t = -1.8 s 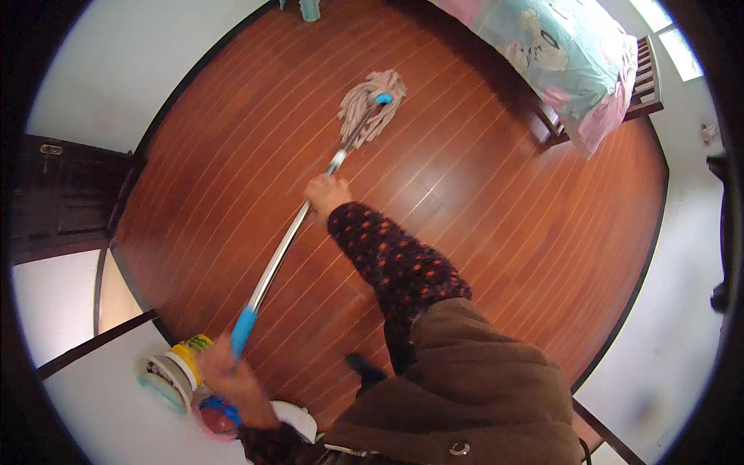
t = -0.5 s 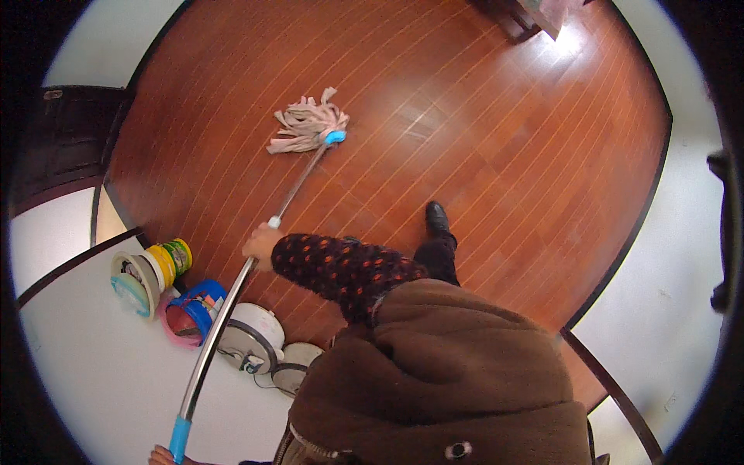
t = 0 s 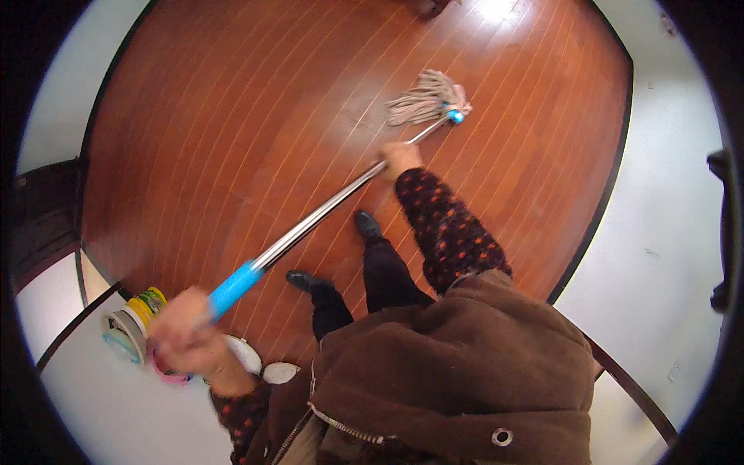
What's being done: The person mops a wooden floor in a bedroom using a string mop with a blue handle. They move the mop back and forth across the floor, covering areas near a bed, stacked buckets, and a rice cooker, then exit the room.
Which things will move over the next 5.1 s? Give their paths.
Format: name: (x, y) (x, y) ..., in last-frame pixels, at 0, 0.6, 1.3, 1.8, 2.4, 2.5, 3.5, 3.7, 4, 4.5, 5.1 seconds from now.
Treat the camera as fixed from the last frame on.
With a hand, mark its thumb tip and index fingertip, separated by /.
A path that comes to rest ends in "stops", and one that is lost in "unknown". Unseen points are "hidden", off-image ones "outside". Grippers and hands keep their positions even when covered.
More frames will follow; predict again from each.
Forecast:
string mop with metal pole and blue grip: (416, 141) (409, 240) (327, 397) (503, 249) (468, 337) (438, 374) (415, 406) (416, 412) (428, 438) (393, 432) (327, 431)
left hand: (170, 335)/(190, 340) (269, 422)/(281, 423) outside (420, 387)/(425, 388) outside outside outside outside outside outside outside
right hand: (380, 166)/(382, 157) (378, 241)/(366, 226) (321, 418)/(318, 415) (463, 247)/(461, 235) (445, 311)/(433, 306) (428, 350)/(415, 348) (431, 379)/(426, 376) (433, 389)/(432, 387) (455, 427)/(453, 426) (419, 412)/(415, 413) (356, 419)/(358, 417)

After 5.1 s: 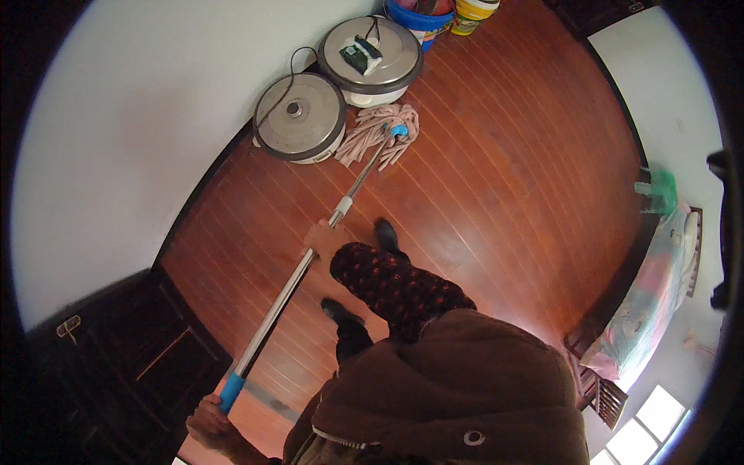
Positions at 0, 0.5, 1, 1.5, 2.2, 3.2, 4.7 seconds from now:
string mop with metal pole and blue grip: (343, 207) (458, 106) (422, 279) (412, 148) (480, 23) (442, 71) (585, 229)
left hand: (188, 419)/(214, 430) (313, 215)/(322, 256) (94, 295)/(123, 326) (98, 332)/(126, 344) outside unknown
right hand: (313, 248)/(313, 250) (407, 137)/(416, 137) (357, 278)/(367, 273) (345, 171)/(356, 176) (398, 73)/(395, 62) (333, 114)/(332, 98) (516, 222)/(520, 216)

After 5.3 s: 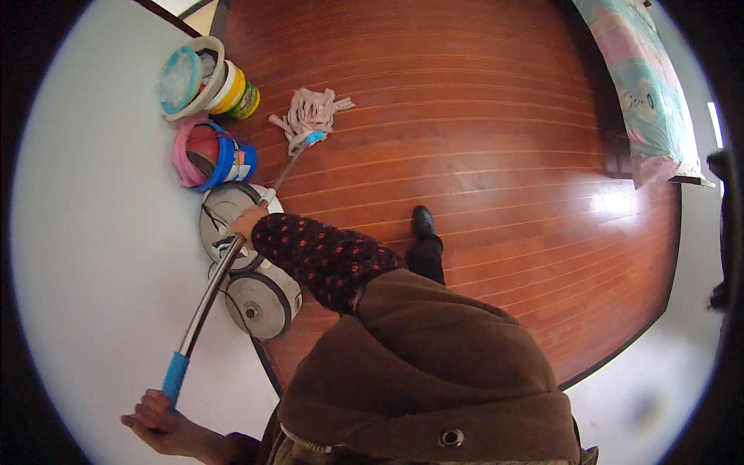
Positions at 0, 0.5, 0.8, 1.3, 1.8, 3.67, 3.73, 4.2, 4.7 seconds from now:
string mop with metal pole and blue grip: (267, 198) (498, 125) (548, 145) (351, 142) (255, 152) (239, 96) (246, 80) outside outside
left hand: (126, 416)/(153, 429) (308, 112)/(316, 142) (466, 126)/(463, 150) (150, 337)/(177, 354) (89, 372)/(112, 387) (41, 274)/(55, 287) (36, 228)/(49, 251) outside outside
right hand: (245, 238)/(244, 232) (439, 155)/(436, 147) (504, 167)/(508, 155) (313, 187)/(312, 187) (234, 215)/(230, 210) (212, 169)/(209, 164) (218, 152)/(216, 149) (354, 13)/(350, 10) (399, 21)/(398, 16)

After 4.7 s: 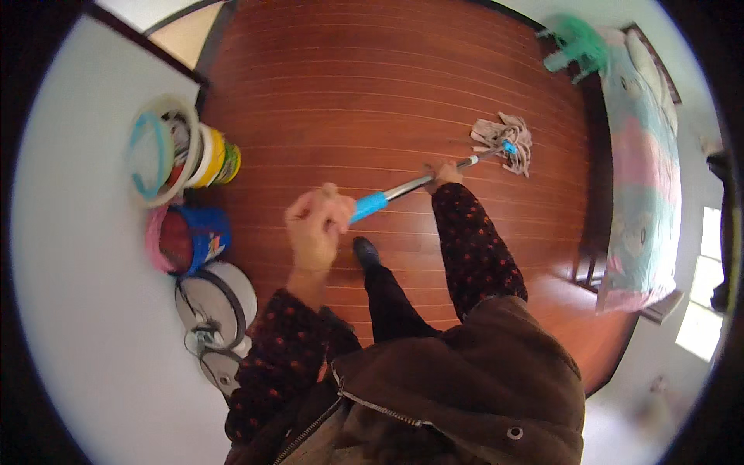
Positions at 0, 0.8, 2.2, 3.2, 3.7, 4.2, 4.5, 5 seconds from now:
string mop with metal pole and blue grip: (471, 160) (260, 290) (517, 416) (482, 432) (534, 434) (498, 448) (466, 452) (511, 449)
left hand: (327, 205)/(326, 232) (141, 447)/(161, 456) outside outside (513, 459)/(517, 456) outside outside outside
right hand: (424, 181)/(425, 171) (223, 317)/(217, 310) (480, 401)/(482, 398) (457, 437)/(457, 433) (514, 420)/(514, 419) (475, 437)/(475, 439) (445, 463)/(447, 458) (491, 444)/(491, 443)

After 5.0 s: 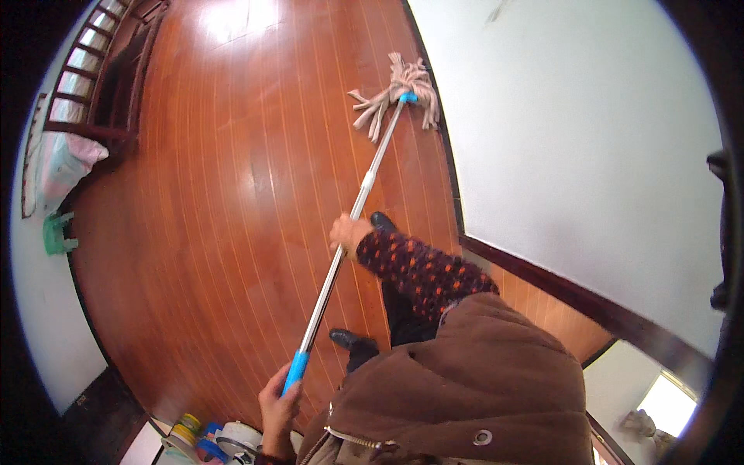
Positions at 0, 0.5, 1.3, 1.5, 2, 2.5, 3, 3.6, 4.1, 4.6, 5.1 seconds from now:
string mop with metal pole and blue grip: (367, 181) (373, 224) (320, 145) (262, 76) (310, 96) (178, 98) (151, 19) (123, 129) (92, 33) (89, 40) (87, 154)
left hand: (300, 385)/(292, 366) (302, 437)/(294, 419) (238, 419)/(232, 410) (114, 390)/(117, 390) unknown
right hand: (346, 247)/(343, 248) (360, 265)/(367, 264) (299, 223)/(300, 217) (237, 158)/(250, 150) (267, 127)/(279, 131) (142, 147)/(147, 139) (139, 51)/(151, 59) (171, 164)/(182, 166) (93, 65)/(98, 61) (92, 57)/(97, 57) (110, 172)/(121, 177)

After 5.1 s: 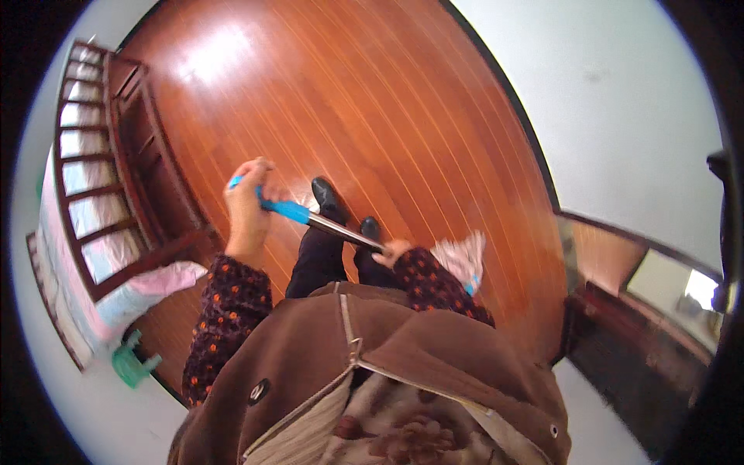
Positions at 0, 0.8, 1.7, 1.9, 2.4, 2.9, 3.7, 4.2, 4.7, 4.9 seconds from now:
string mop with metal pole and blue grip: (374, 245) (89, 133) (117, 203) (153, 210) (117, 152) (70, 76) (100, 88) (121, 83) (124, 43) (122, 63)
left hand: (256, 160)/(261, 162) (33, 288)/(40, 287) (41, 320)/(46, 319) (64, 308)/(70, 309) (53, 243)/(58, 243) unknown
right hand: (369, 255)/(384, 254) (98, 170)/(104, 163) (119, 256)/(124, 249) (156, 258)/(164, 246) (140, 189)/(141, 183) (85, 106)/(89, 101) (89, 138)/(87, 138) (117, 122)/(118, 122) (119, 79)/(118, 79) (99, 103)/(100, 99)

